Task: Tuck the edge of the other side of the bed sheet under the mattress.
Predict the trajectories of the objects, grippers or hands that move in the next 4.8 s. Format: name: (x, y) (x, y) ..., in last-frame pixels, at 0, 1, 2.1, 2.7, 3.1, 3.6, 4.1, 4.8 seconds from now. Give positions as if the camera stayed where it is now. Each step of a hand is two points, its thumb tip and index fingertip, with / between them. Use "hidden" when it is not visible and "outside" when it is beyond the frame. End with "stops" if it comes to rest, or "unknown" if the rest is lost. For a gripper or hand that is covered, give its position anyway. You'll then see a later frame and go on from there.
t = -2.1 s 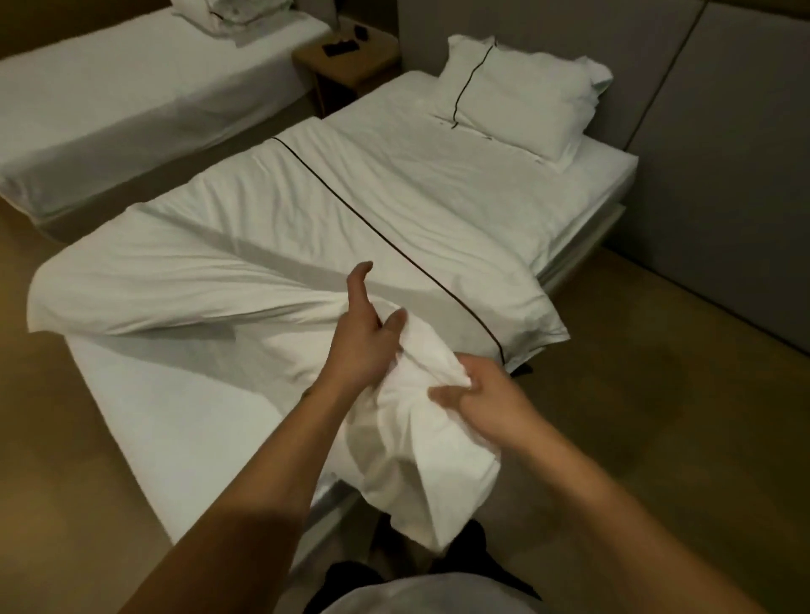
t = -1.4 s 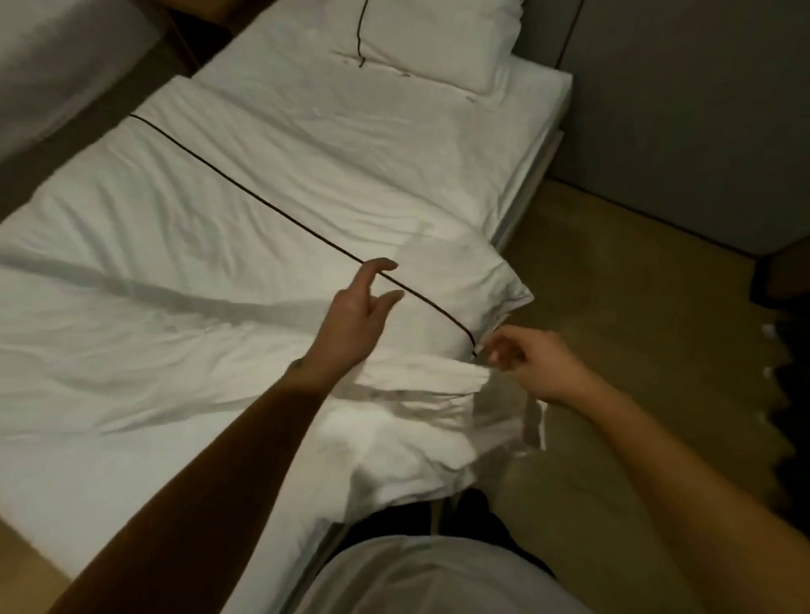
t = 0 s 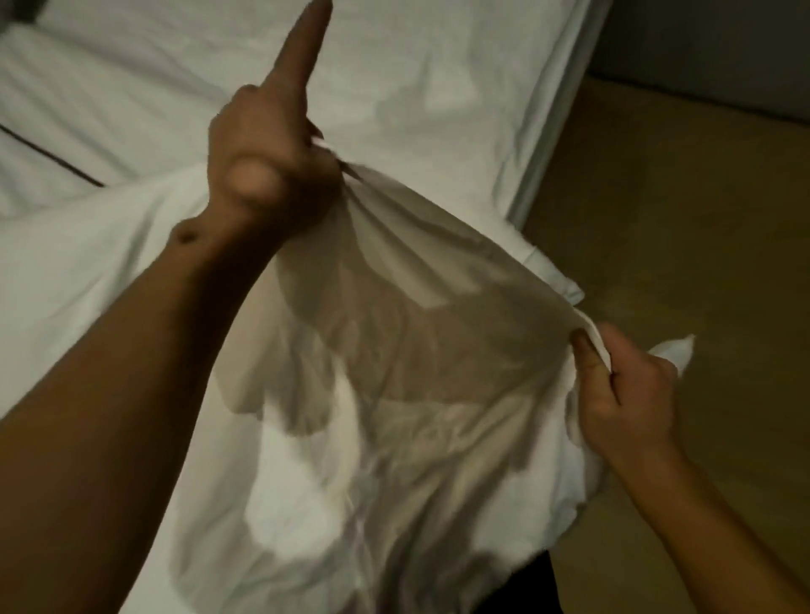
white duvet with black stripe: (342, 342) (253, 305) (375, 549) (385, 597) (402, 595) (409, 553) (134, 263) (134, 263)
left hand: (297, 156)/outside (394, 437)/(366, 395) outside outside outside outside outside unknown
right hand: (587, 336)/(570, 348) (473, 385)/(471, 337) (452, 592)/(402, 568) outside outside (549, 559)/(535, 585) outside/(574, 601) outside

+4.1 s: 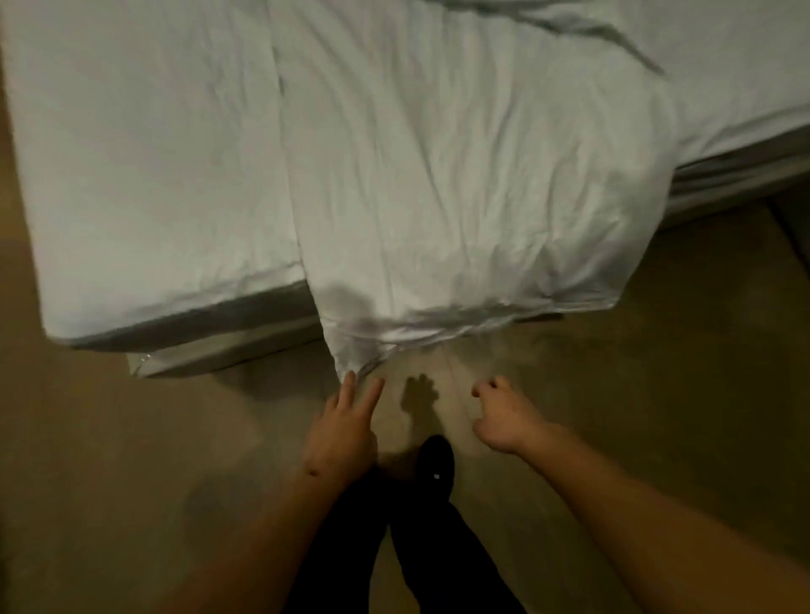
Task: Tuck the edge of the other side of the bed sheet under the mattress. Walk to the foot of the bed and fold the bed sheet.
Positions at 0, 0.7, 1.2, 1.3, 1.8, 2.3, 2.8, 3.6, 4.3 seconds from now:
left hand: (367, 429)/(380, 372) outside outside outside outside outside outside outside outside
right hand: (479, 420)/(475, 393) outside outside outside outside outside outside outside outside

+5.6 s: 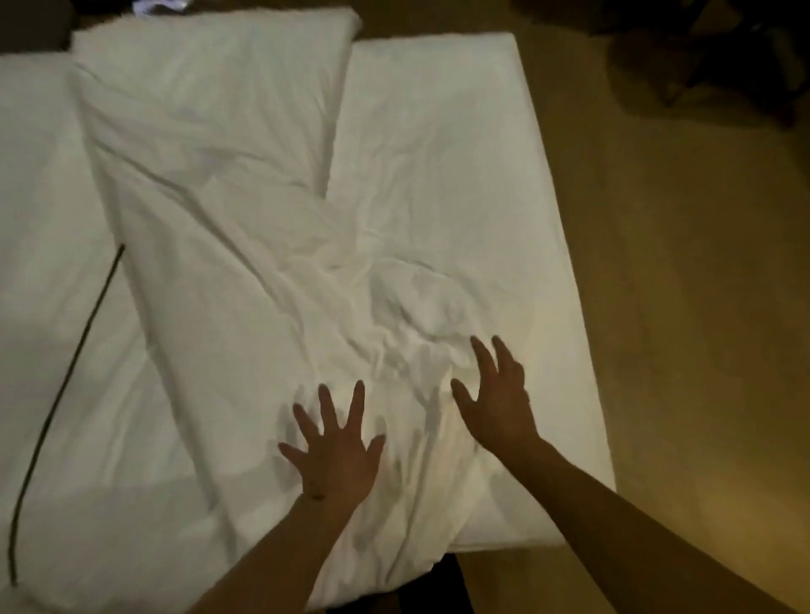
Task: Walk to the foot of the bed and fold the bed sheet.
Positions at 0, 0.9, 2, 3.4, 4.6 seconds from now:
white duvet with black stripe: (240, 304) (264, 323) outside outside (173, 447)
left hand: (385, 431)/(355, 380) (382, 422)/(362, 383) outside outside outside
right hand: (453, 381)/(478, 338) (468, 329)/(487, 312) outside outside outside

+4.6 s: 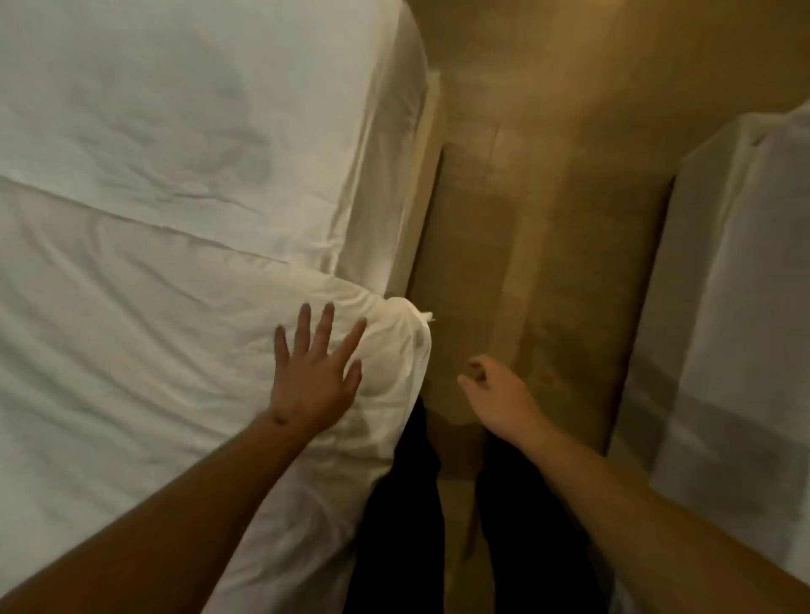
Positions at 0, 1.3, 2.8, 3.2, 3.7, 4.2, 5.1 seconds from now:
white duvet with black stripe: (165, 367) (217, 349) (255, 414) (240, 462) (249, 431) (236, 448) (241, 431)
left hand: (360, 359)/(360, 317) (363, 312)/(368, 293) (400, 565)/(370, 545) (295, 602)/outside (358, 611)/outside outside outside
right hand: (459, 373)/(468, 358) (392, 299)/(397, 305) (447, 402)/(444, 384) (277, 539)/(240, 534) (387, 527)/(363, 517) (364, 539)/(334, 532) (386, 508)/(366, 494)

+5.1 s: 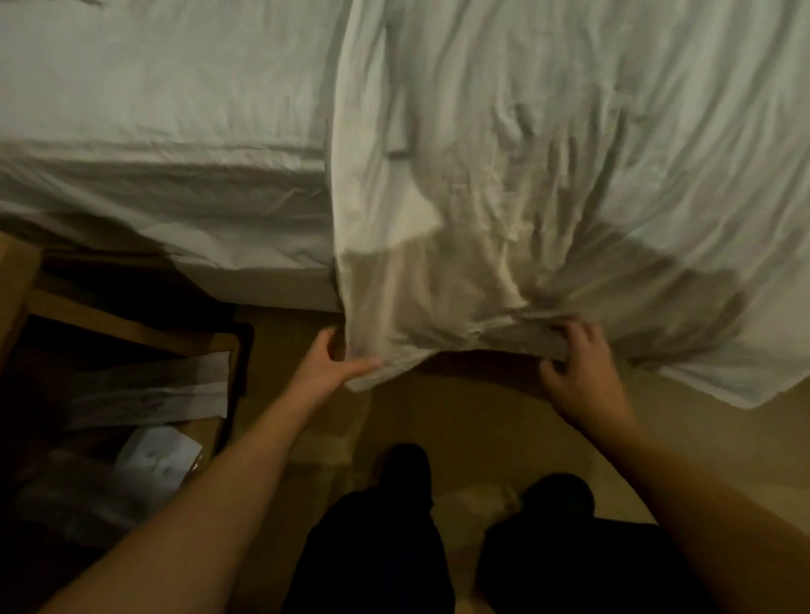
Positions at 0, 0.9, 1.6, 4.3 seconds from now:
white duvet with black stripe: (557, 152) (622, 146) (652, 149) hidden
left hand: (382, 362)/(344, 332) (445, 317)/(347, 227) (416, 252)/(271, 128) unknown
right hand: (544, 359)/(553, 325) outside outside unknown

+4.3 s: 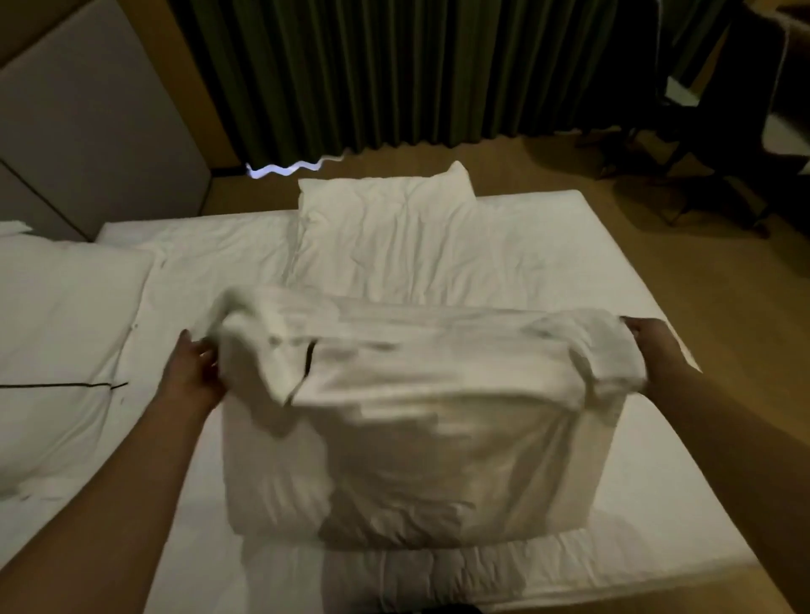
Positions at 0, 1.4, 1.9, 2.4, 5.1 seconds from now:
white duvet with black stripe: hidden (391, 345) (398, 376) (404, 393) (396, 364)

